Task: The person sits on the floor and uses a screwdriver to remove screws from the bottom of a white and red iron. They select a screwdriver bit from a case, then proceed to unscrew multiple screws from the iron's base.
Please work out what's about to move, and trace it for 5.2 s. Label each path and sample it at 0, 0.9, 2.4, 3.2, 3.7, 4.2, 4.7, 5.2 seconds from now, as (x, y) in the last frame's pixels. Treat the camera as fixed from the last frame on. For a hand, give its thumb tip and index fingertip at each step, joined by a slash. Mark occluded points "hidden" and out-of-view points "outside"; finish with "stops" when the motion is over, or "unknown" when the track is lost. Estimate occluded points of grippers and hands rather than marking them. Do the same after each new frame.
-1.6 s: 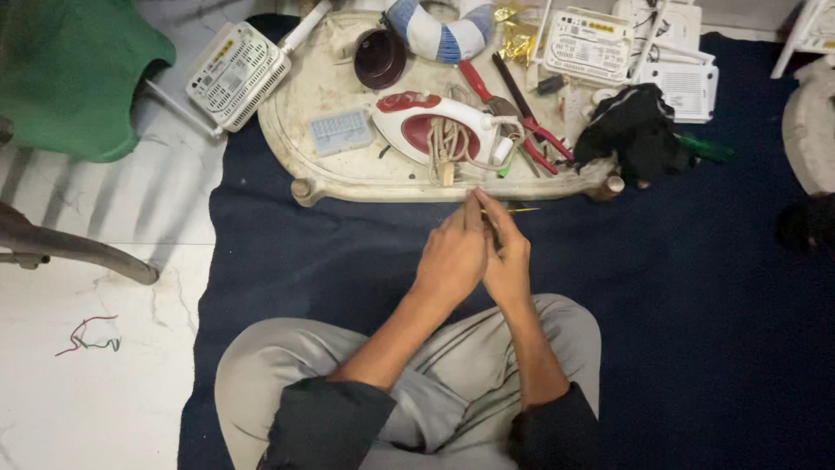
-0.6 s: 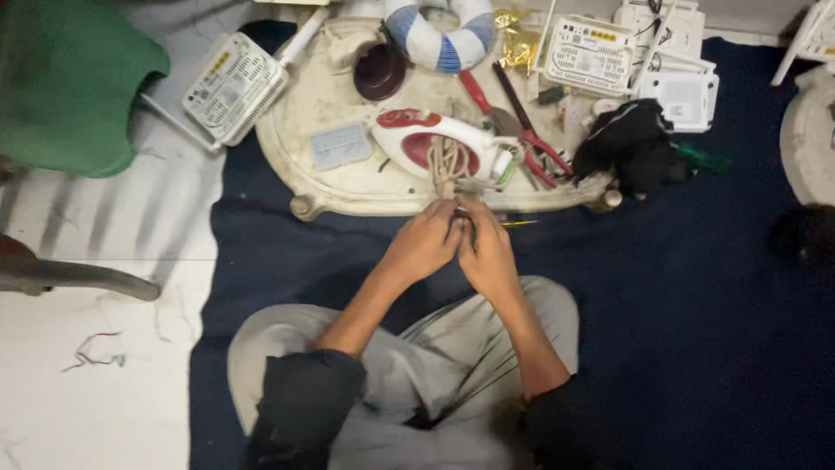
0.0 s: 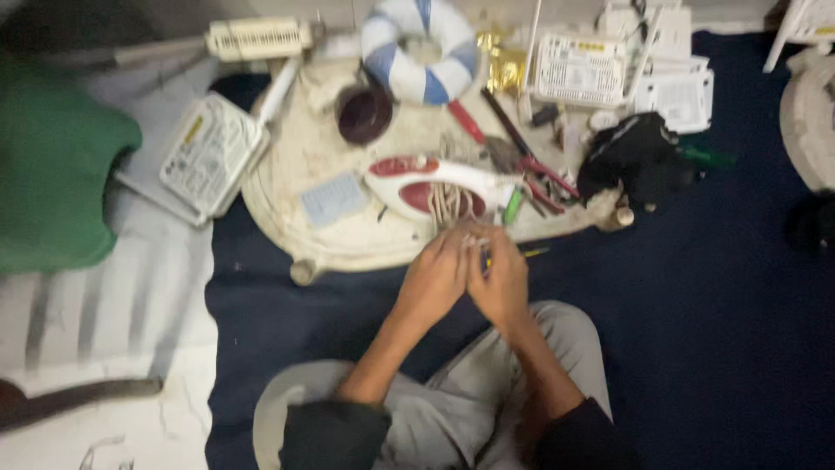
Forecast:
green-handled precision screwdriver: (514, 201) (504, 200) (449, 220) (460, 219) (464, 224) (462, 227) (466, 230) (473, 229)
left hand: (469, 239)/(469, 215) (475, 237)/(479, 220) (441, 226)/(438, 216) (445, 217)/(448, 200) (450, 221)/(454, 209) (445, 215)/(447, 198) (444, 212)/(435, 191) (437, 202)/(442, 204)
right hand: (473, 238)/(474, 222) (497, 224)/(507, 203) (447, 239)/(447, 214) (453, 228)/(454, 211) (455, 230)/(458, 213) (452, 237)/(457, 217) (459, 232)/(457, 216) (485, 218)/(459, 221)

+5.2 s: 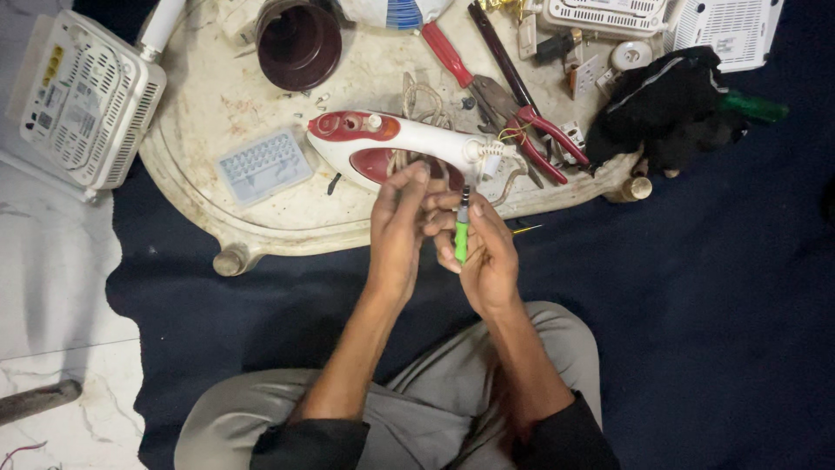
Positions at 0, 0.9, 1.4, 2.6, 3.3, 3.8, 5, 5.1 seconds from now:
green-handled precision screwdriver: (463, 226) (455, 221) (435, 220) (432, 207) (417, 200) (408, 203) (314, 176) (324, 177)
left hand: (418, 173)/(425, 166) (445, 193)/(466, 191) (406, 177)/(432, 166) (411, 181)/(434, 160) (399, 182)/(412, 175) (385, 192)/(388, 174) (289, 190)/(242, 190) (280, 200)/(241, 198)
right hand: (481, 206)/(446, 204) (464, 209)/(448, 200) (445, 222)/(430, 202) (441, 207)/(430, 200) (420, 209)/(414, 187) (412, 210)/(405, 190) (304, 194)/(312, 166) (315, 184)/(320, 167)

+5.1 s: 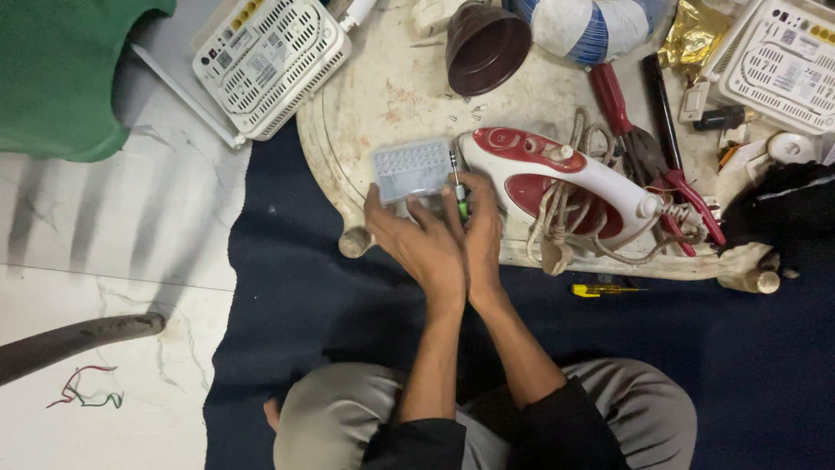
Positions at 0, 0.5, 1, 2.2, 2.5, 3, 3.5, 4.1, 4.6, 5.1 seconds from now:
green-handled precision screwdriver: (459, 188) (481, 213) (561, 280) (615, 296) (613, 283) (613, 280) (615, 272) (609, 284) (607, 286) (578, 309)
clear plastic screwdriver bit case: (415, 171) (431, 190) (501, 247) (565, 300) (564, 295) (560, 280) (565, 272) (574, 277) (571, 274) (555, 274)
left hand: (414, 201)/(374, 188) (416, 209)/(387, 195) (466, 264)/(446, 244) (570, 338)/(560, 263) (566, 341)/(563, 262) (553, 326)/(582, 297) (557, 322)/(590, 282) (579, 327)/(598, 306) (582, 319)/(601, 306) (585, 316)/(592, 304)
right hand: (448, 192)/(457, 176) (463, 215)/(476, 197) (537, 273)/(553, 246) (578, 335)/(601, 244) (581, 329)/(593, 233) (567, 308)/(592, 242) (574, 293)/(591, 239) (591, 294)/(603, 243) (599, 293)/(590, 252) (571, 305)/(575, 250)

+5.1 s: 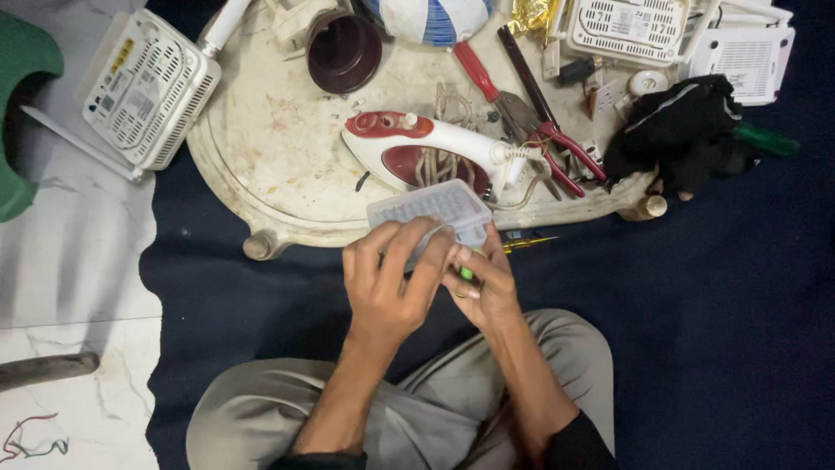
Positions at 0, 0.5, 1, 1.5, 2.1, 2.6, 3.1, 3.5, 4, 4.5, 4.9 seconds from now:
green-handled precision screwdriver: (475, 255) (468, 236) (484, 240) (482, 238) (470, 228) (468, 230) (464, 235) (464, 234) (459, 227) (461, 227) (453, 218)
clear plastic screwdriver bit case: (429, 219) (409, 245) (417, 235) (405, 236) (396, 217) (389, 218) (384, 225) (387, 224) (390, 220) (397, 218) (388, 208)
left hand: (448, 246)/(444, 230) (342, 196)/(330, 177) (358, 213)/(364, 182) (343, 207)/(352, 187) (376, 220)/(377, 209) (416, 224)/(404, 206) (413, 222)/(405, 204) (404, 224)/(399, 211) (402, 228)/(390, 204) (409, 229)/(364, 196) (401, 224)/(355, 191)
right hand: (463, 251)/(466, 203) (446, 277)/(447, 199) (450, 263)/(465, 202) (445, 240)/(452, 200) (428, 234)/(448, 189) (426, 241)/(447, 196) (418, 251)/(442, 203) (421, 247)/(442, 201) (417, 251)/(444, 194) (417, 248)/(449, 190) (415, 242)/(447, 177)

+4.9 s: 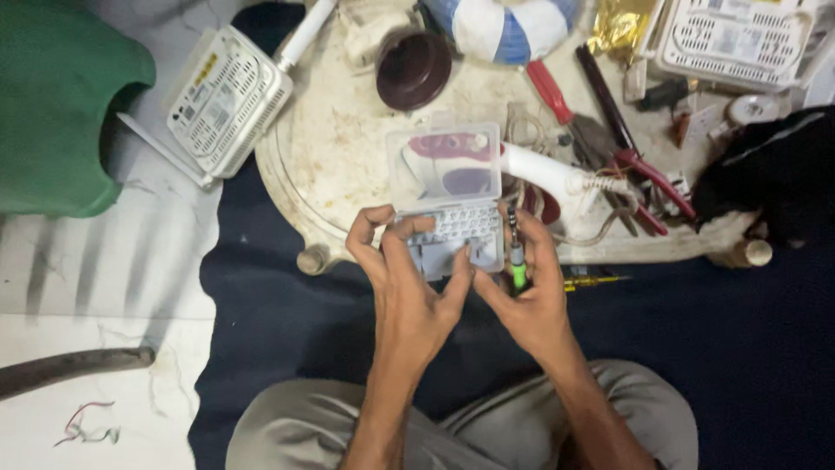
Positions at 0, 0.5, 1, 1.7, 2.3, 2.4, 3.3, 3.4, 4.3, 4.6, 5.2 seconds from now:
green-handled precision screwdriver: (517, 252) (519, 246) (505, 253) (495, 245) (491, 255) (487, 257) (486, 240) (481, 239) (473, 236) (484, 232) (504, 248)
clear plastic screwdriver bit case: (450, 236) (499, 186) (436, 286) (489, 220) (455, 298) (444, 317) (469, 287) (463, 286) (467, 283) (496, 297) (496, 297)
left hand: (464, 255)/(421, 219) (466, 248)/(459, 221) (459, 250)/(451, 225) (464, 230)/(460, 213) (467, 236)/(457, 227) (463, 238)/(456, 228) (430, 220)/(420, 210) (403, 214)/(399, 208) (434, 208)/(431, 207) (453, 216)/(456, 214) (457, 228)/(454, 208)
right hand: (473, 273)/(515, 208) (470, 268)/(514, 205) (460, 280)/(502, 210) (448, 277)/(488, 207) (449, 288)/(489, 219) (449, 290)/(487, 221) (454, 274)/(478, 209) (451, 272)/(471, 210) (468, 248)/(477, 222) (475, 249)/(478, 214) (509, 258)/(501, 226)

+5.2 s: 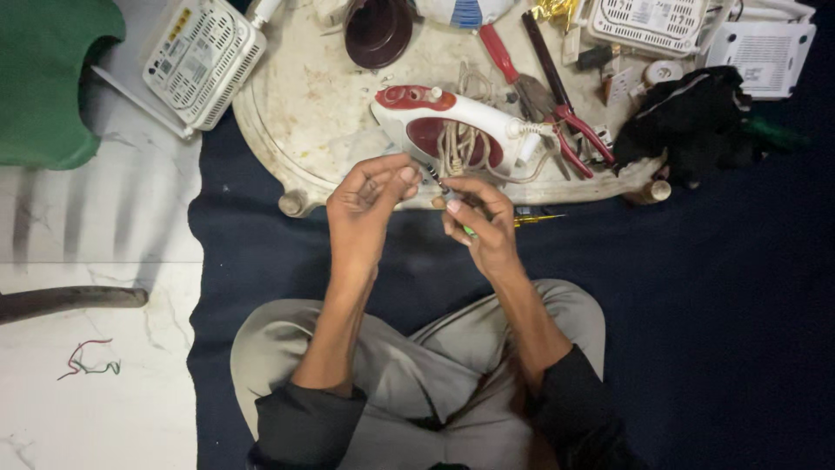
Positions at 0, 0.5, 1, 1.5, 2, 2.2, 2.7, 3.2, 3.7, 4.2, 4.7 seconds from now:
green-handled precision screwdriver: (450, 200) (446, 197) (447, 198) (440, 199) (442, 200) (442, 194) (444, 190) (450, 190) (458, 186) (495, 181) (565, 180)
small metal screwdriver bit: (419, 166) (417, 164) (416, 164) (410, 170) (415, 172) (413, 166) (417, 161) (422, 157) (437, 157) (500, 129) (584, 148)
left hand: (405, 175)/(403, 161) (408, 174)/(399, 156) (399, 164)/(393, 154) (404, 167)/(392, 156) (404, 171)/(404, 161) (405, 168)/(397, 158) (412, 160)/(403, 149) (392, 153)/(397, 148) (417, 162)/(422, 159) (450, 152)/(456, 131) (470, 121)/(469, 112)
right hand: (454, 207)/(447, 181) (450, 205)/(441, 181) (450, 207)/(442, 185) (442, 210)/(434, 186) (445, 209)/(444, 188) (447, 206)/(446, 184) (445, 198)/(445, 180) (454, 190)/(448, 175) (456, 188)/(456, 172) (505, 164)/(488, 161) (566, 171)/(554, 161)

